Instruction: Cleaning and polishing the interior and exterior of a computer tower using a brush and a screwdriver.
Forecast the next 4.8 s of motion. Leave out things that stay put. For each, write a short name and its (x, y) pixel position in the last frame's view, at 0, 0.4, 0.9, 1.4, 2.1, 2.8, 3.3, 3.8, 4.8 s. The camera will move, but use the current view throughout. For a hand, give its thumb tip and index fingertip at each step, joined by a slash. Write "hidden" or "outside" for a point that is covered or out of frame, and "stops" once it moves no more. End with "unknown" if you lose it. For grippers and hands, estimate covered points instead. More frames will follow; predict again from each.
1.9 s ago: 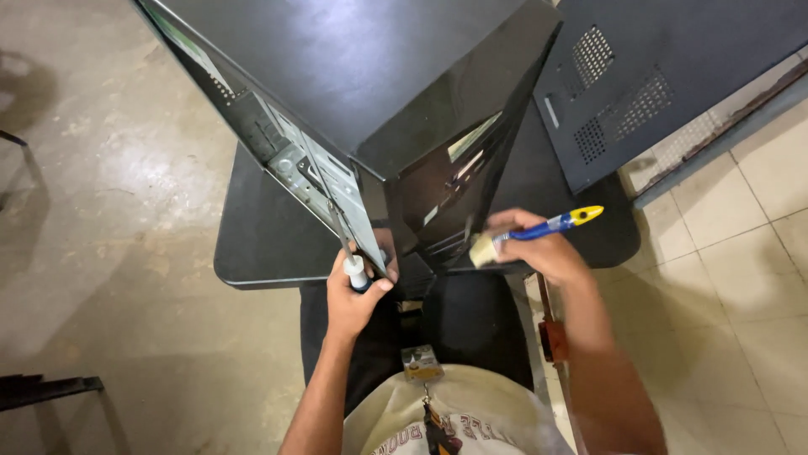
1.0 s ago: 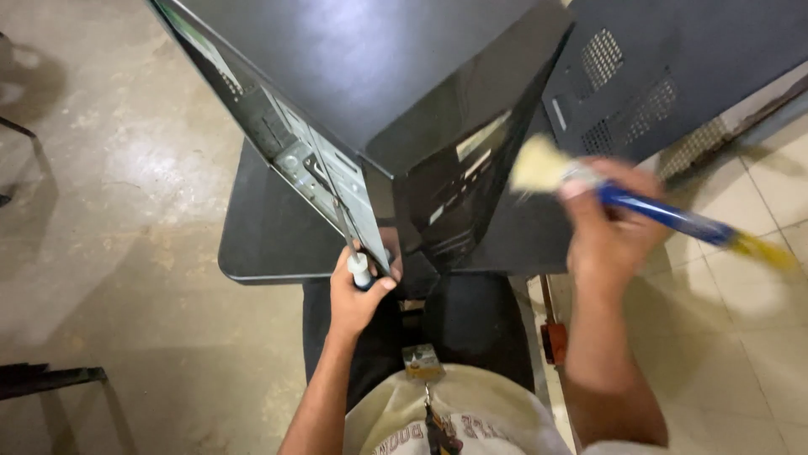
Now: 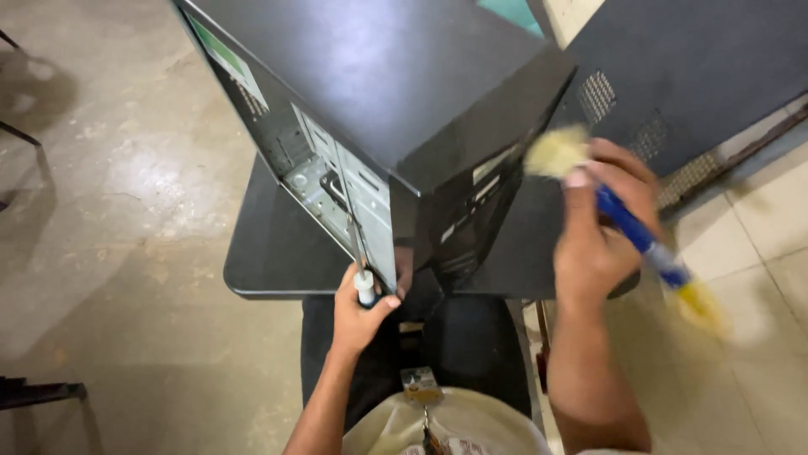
blue and yellow paintbrush: (625, 225) (568, 281) (553, 344) (620, 236) (587, 302) (515, 311) (526, 329) (558, 325) (516, 345)
black computer tower: (381, 130) (382, 132) (383, 138) (388, 139) (387, 136) (388, 133) (394, 138) (395, 143) (400, 143)
right hand: (574, 179)/(582, 182) (486, 254)/(494, 261) (476, 308)/(472, 307) (558, 212)/(566, 206) (491, 269)/(502, 257) (478, 309)/(465, 296) (470, 310)/(471, 294) (505, 290)/(513, 281) (467, 311)/(463, 299)

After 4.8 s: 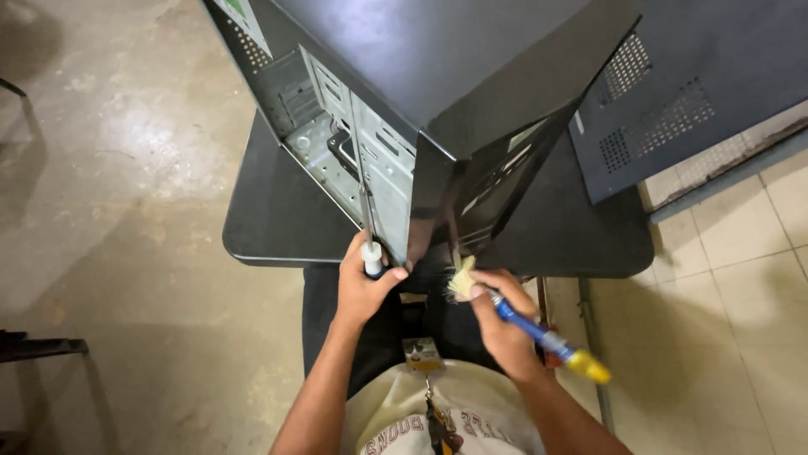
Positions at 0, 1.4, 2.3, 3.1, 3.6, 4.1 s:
blue and yellow paintbrush: (524, 324) (548, 283) (558, 288) (536, 282) (555, 282) (516, 293)
right hand: (475, 287)/(471, 275) (495, 263)/(488, 257) (521, 243)/(518, 233) (497, 252)/(498, 242) (509, 246)/(520, 227) (484, 265)/(489, 253)

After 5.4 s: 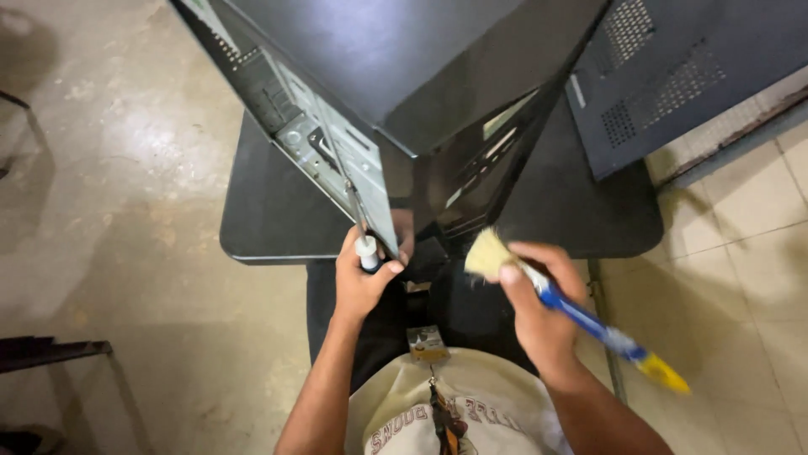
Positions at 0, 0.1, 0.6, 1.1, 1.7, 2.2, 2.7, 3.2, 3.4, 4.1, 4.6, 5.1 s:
blue and yellow paintbrush: (571, 310) (538, 342) (445, 330) (463, 323) (455, 338) (456, 339) (441, 350) (442, 341) (472, 334) (466, 349) (533, 317) (547, 294)
white-handled screwdriver: (362, 231) (363, 231) (368, 227) (368, 230) (369, 229) (369, 230) (368, 229) (368, 230) (370, 232) (382, 224) (410, 226) (431, 221)
black computer tower: (388, 94) (393, 92) (403, 98) (404, 112) (409, 115) (408, 117) (404, 115) (407, 117) (408, 115) (411, 100) (425, 107) (429, 108)
left hand: (403, 263)/(380, 259) (403, 260)/(379, 258) (406, 262)/(382, 258) (406, 263)/(383, 259) (407, 261)/(384, 256) (406, 263)/(382, 258) (406, 264)/(381, 259) (405, 264)/(381, 259) (405, 265)/(381, 260) (422, 259)/(395, 257) (453, 256)/(422, 254) (469, 250)/(435, 252)
right hand: (496, 273)/(506, 249) (464, 297)/(475, 277) (413, 307)/(416, 295) (435, 294)/(432, 284) (431, 295)/(427, 293) (427, 296)/(423, 295) (402, 314)/(402, 310) (420, 315)/(412, 301) (446, 295)/(439, 288) (438, 319)/(436, 307) (479, 282)/(493, 265) (496, 261)/(502, 252)

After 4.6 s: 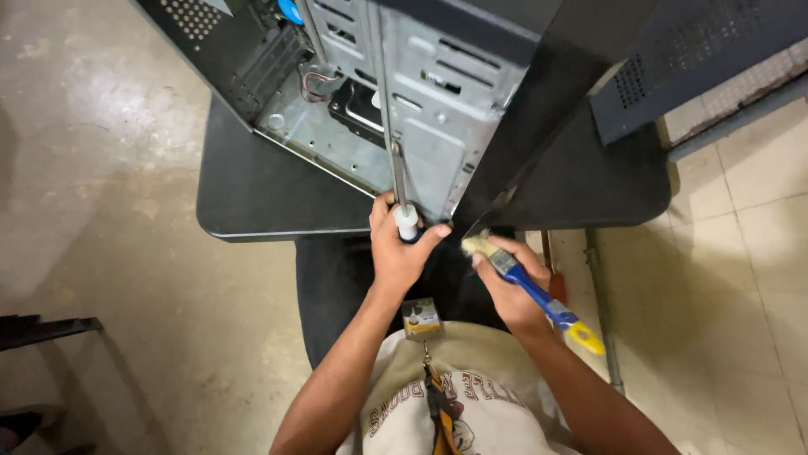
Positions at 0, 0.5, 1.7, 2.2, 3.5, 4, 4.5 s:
blue and yellow paintbrush: (533, 291) (547, 266) (573, 249) (559, 255) (557, 264) (541, 277) (551, 267)
white-handled screwdriver: (403, 197) (425, 191) stops
left hand: (449, 228)/(416, 227) (466, 222)/(430, 225) stops
right hand: (476, 255)/(491, 237) (493, 232)/(501, 223) (499, 232)/(513, 210) (492, 224)/(500, 217) (497, 236)/(508, 221) (486, 242)/(493, 229) (492, 237)/(499, 227)

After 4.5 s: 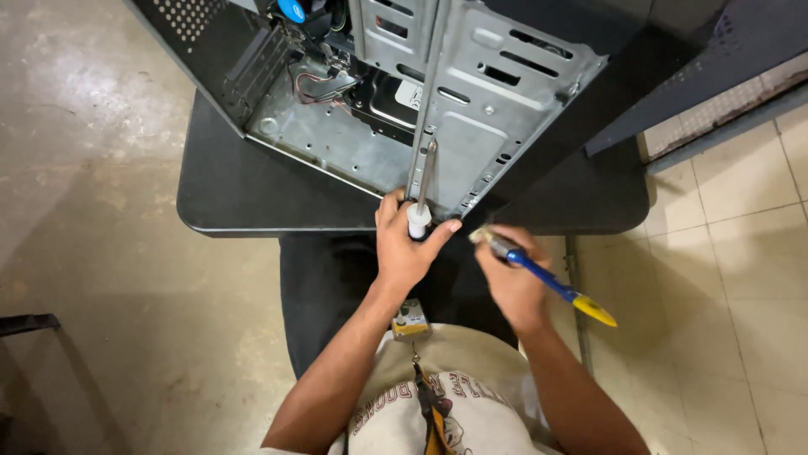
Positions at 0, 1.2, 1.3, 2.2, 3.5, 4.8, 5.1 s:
blue and yellow paintbrush: (539, 272) (542, 291) (560, 281) (580, 252) (566, 277) (596, 272) (575, 273)
right hand: (483, 241)/(491, 230) (473, 274)/(486, 262) (492, 263)/(503, 255) (506, 229)/(519, 217) (493, 229)/(513, 219) (523, 230)/(542, 217) (503, 227)/(517, 214)

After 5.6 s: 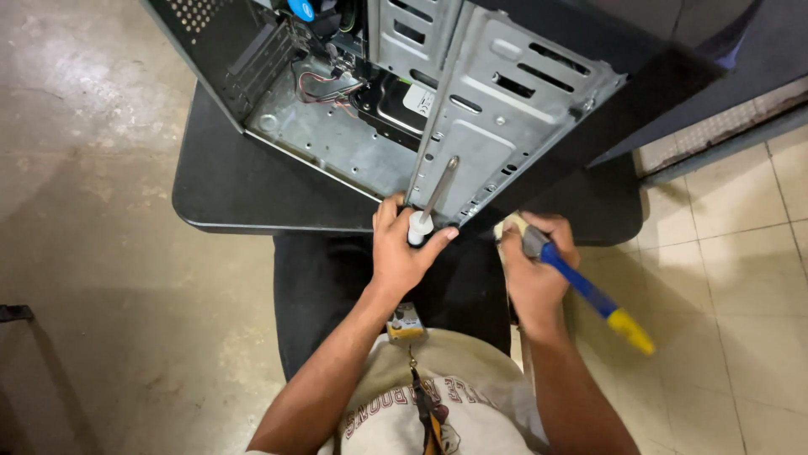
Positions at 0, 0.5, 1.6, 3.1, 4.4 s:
blue and yellow paintbrush: (572, 277) (584, 289) (615, 241) (550, 230) (509, 189)
white-handled screwdriver: (429, 207) (427, 213) (427, 207) (187, 122) (264, 234)
black computer tower: (439, 68) (423, 49) (433, 35) (457, 8) (469, 58)
left hand: (456, 233)/(418, 229) (456, 237)/(419, 233) (443, 228)/(424, 223) (252, 152)/(239, 128) (308, 241)/(310, 234)
right hand: (506, 227)/(519, 218) (507, 233)/(523, 226) (544, 232)/(549, 216) (548, 191)/(578, 171) (474, 171)/(482, 161)

